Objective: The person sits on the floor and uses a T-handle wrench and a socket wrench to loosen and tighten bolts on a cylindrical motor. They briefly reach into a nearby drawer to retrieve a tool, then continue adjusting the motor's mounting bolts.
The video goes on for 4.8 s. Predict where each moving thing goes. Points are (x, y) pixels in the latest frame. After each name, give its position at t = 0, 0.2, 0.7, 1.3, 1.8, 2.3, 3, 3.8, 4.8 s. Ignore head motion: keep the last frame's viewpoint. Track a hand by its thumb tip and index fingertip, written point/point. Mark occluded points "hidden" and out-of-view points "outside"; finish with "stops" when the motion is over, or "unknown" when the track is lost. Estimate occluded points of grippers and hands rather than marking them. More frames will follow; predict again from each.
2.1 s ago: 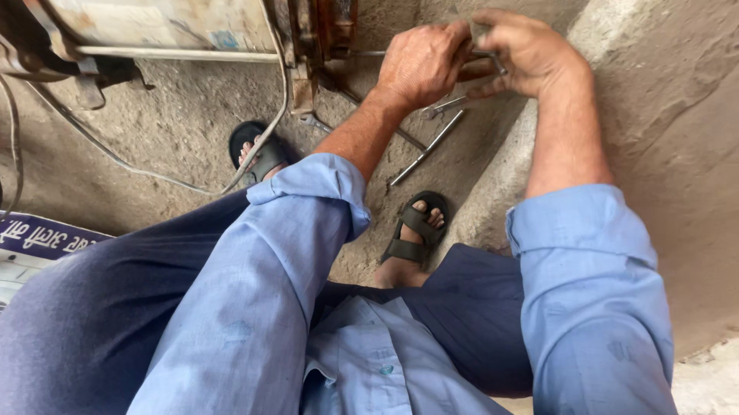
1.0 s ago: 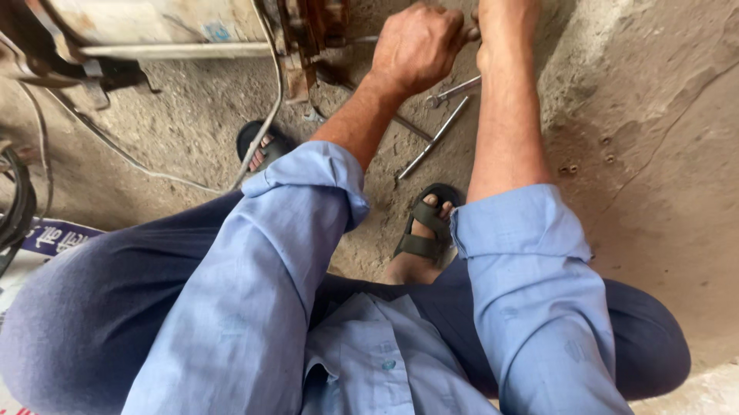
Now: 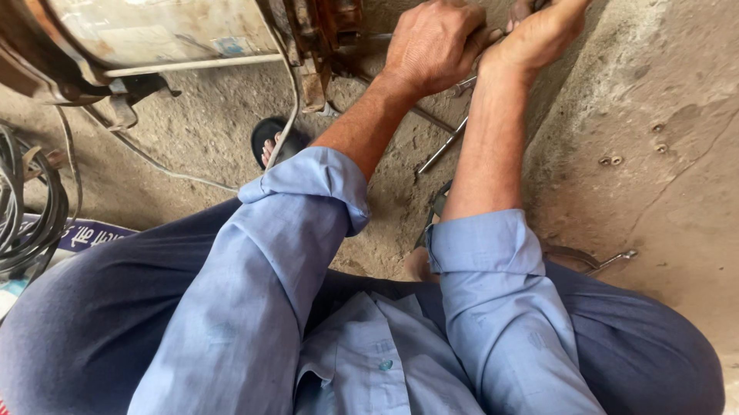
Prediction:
dark metal T-handle wrench: (439, 36) (439, 34) (462, 13) (479, 12) (460, 29) (465, 12) (447, 40) (446, 45) (459, 4)
left hand: (494, 33)/(469, 37) (496, 34)/(469, 34) (501, 10)/(483, 12) (454, 26)/(443, 30) (437, 8)/(461, 17) outside/(456, 5) (427, 12)/(433, 42) outside outside/(479, 7)

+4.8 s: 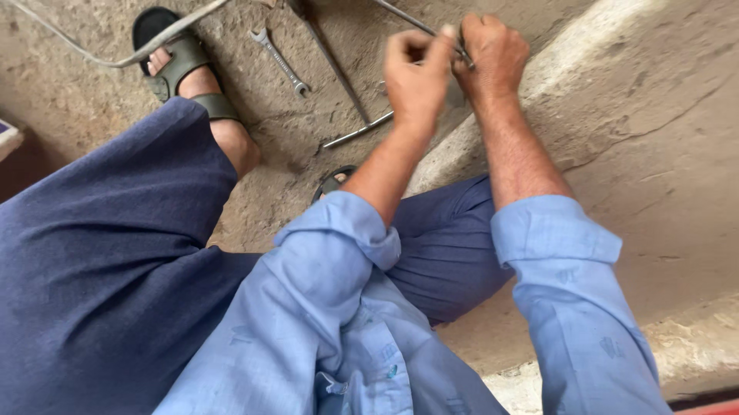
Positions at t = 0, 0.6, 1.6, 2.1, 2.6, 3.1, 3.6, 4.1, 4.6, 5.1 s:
dark metal T-handle wrench: (418, 24) (427, 28) (413, 25) (413, 25) (405, 23) (397, 11) (398, 20) (392, 14) (419, 25) (405, 23)
left hand: (449, 25)/(432, 36) outside/(427, 12) outside/(425, 8) outside/(419, 8) outside/(419, 12) outside/(421, 13) (407, 5)/(421, 27) outside/(426, 26) outside/(428, 19) outside/(423, 16)
right hand: (458, 31)/(465, 35) outside/(445, 27) outside (455, 72)/(472, 41) (454, 62)/(473, 57) (426, 55)/(429, 49) (428, 74)/(426, 60) (432, 53)/(440, 23) (493, 8)/(484, 28) (450, 54)/(465, 39)

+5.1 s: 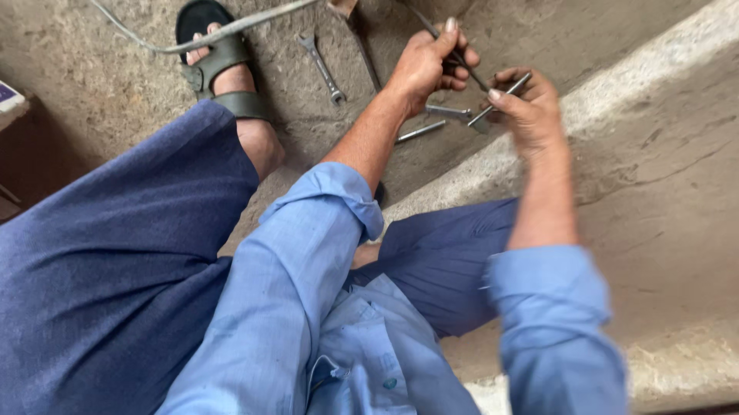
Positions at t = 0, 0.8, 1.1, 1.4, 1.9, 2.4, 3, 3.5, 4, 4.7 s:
dark metal T-handle wrench: (448, 48) (442, 52) (439, 38) (438, 44) (442, 43) (451, 50) (459, 49) (459, 49) (440, 40) (426, 45)
left hand: (453, 18)/(465, 44) (450, 26)/(460, 51) (453, 14)/(467, 40) (451, 25)/(462, 50) (452, 22)/(465, 46) (448, 22)/(463, 41) (452, 17)/(468, 35) (452, 19)/(469, 37) (451, 25)/(466, 44) (448, 40)/(456, 56)
right hand: (488, 86)/(501, 72) (466, 121)/(488, 98) (466, 91)/(463, 92) (462, 105)/(469, 99) (476, 83)/(514, 26) (545, 43)/(523, 56) (498, 102)/(539, 70) (495, 88)/(521, 85) (465, 88)/(463, 84) (451, 97)/(458, 66)

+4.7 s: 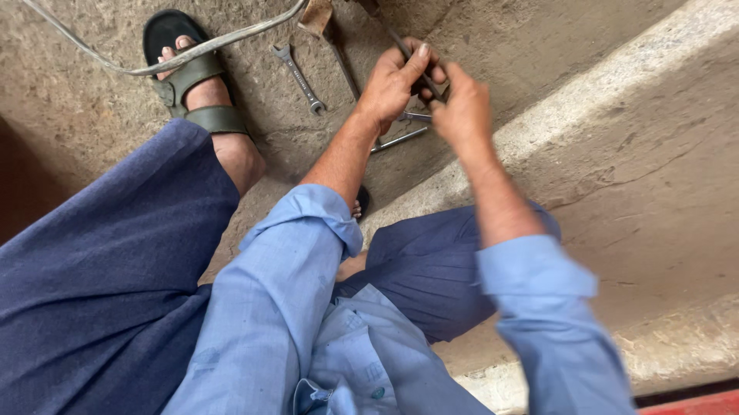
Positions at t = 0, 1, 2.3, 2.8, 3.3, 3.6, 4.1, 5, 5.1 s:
dark metal T-handle wrench: (404, 50) (419, 52) (414, 54) (425, 52) (419, 47) (421, 45) (424, 48) (429, 53) (429, 52)
left hand: (426, 45)/(434, 61) (425, 36)/(438, 49) (511, 89)/(495, 63) (499, 106)/(484, 98) (495, 99)/(472, 87) (486, 95)/(446, 82) (468, 103)/(462, 75) (460, 51)/(461, 75) (460, 51)/(462, 75)
right hand: (432, 101)/(438, 70) (460, 58)/(480, 57) (454, 89)/(441, 87) (473, 61)/(466, 74) (481, 60)/(459, 64) (473, 59)/(461, 70) (468, 67)/(463, 67) (458, 114)/(486, 72) (458, 118)/(478, 79)

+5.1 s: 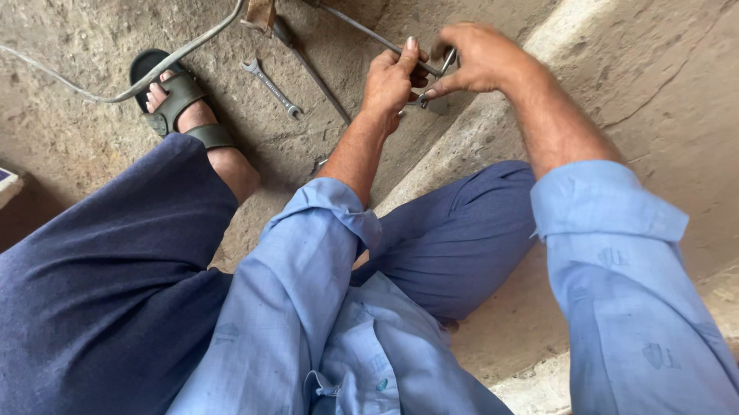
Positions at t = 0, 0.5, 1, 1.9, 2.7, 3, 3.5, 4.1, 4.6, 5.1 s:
dark metal T-handle wrench: (388, 44) (386, 53) (400, 39) (396, 46) (388, 52) (387, 49) (396, 52) (390, 48) (382, 47) (370, 52)
left hand: (415, 34)/(425, 58) (414, 46)/(423, 63) (429, 27)/(442, 49) (416, 48)/(421, 56) (411, 51)/(418, 65) (423, 57)/(426, 63) (439, 89)/(432, 83) (415, 65)/(432, 78) (427, 34)/(430, 57) (425, 50)/(427, 71)
right hand: (430, 98)/(442, 58) (436, 76)/(447, 67) (432, 81)/(430, 65) (456, 50)/(454, 56) (416, 49)/(438, 57) (437, 93)/(449, 67) (436, 80)/(463, 72) (435, 53)/(427, 90) (442, 55)/(424, 84) (410, 95)/(417, 79)

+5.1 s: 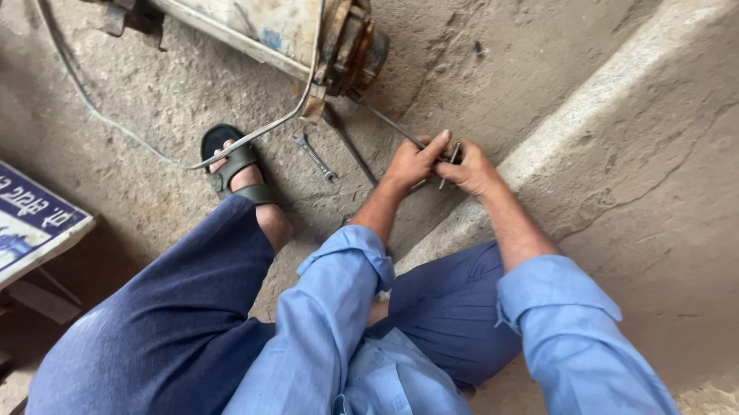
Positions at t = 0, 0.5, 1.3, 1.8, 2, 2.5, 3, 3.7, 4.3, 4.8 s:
dark metal T-handle wrench: (401, 130) (402, 123) (406, 120) (399, 125) (403, 120) (406, 117) (416, 129) (420, 122) (418, 123) (415, 129)
left hand: (449, 132)/(450, 148) (448, 125)/(435, 159) (431, 105)/(442, 132) (420, 121)/(425, 133) (423, 117)/(431, 129) (425, 112)/(430, 110) (426, 115)/(433, 119) (432, 109)/(439, 111) (429, 111)/(436, 112) (424, 113)/(433, 115)
right hand: (434, 168)/(441, 152) (434, 162)/(446, 145) (448, 109)/(426, 132) (414, 140)/(414, 159) (424, 156)/(420, 154) (438, 141)/(441, 123) (456, 155)/(472, 117) (447, 165)/(460, 143) (458, 169)/(468, 143) (462, 160)/(471, 155)

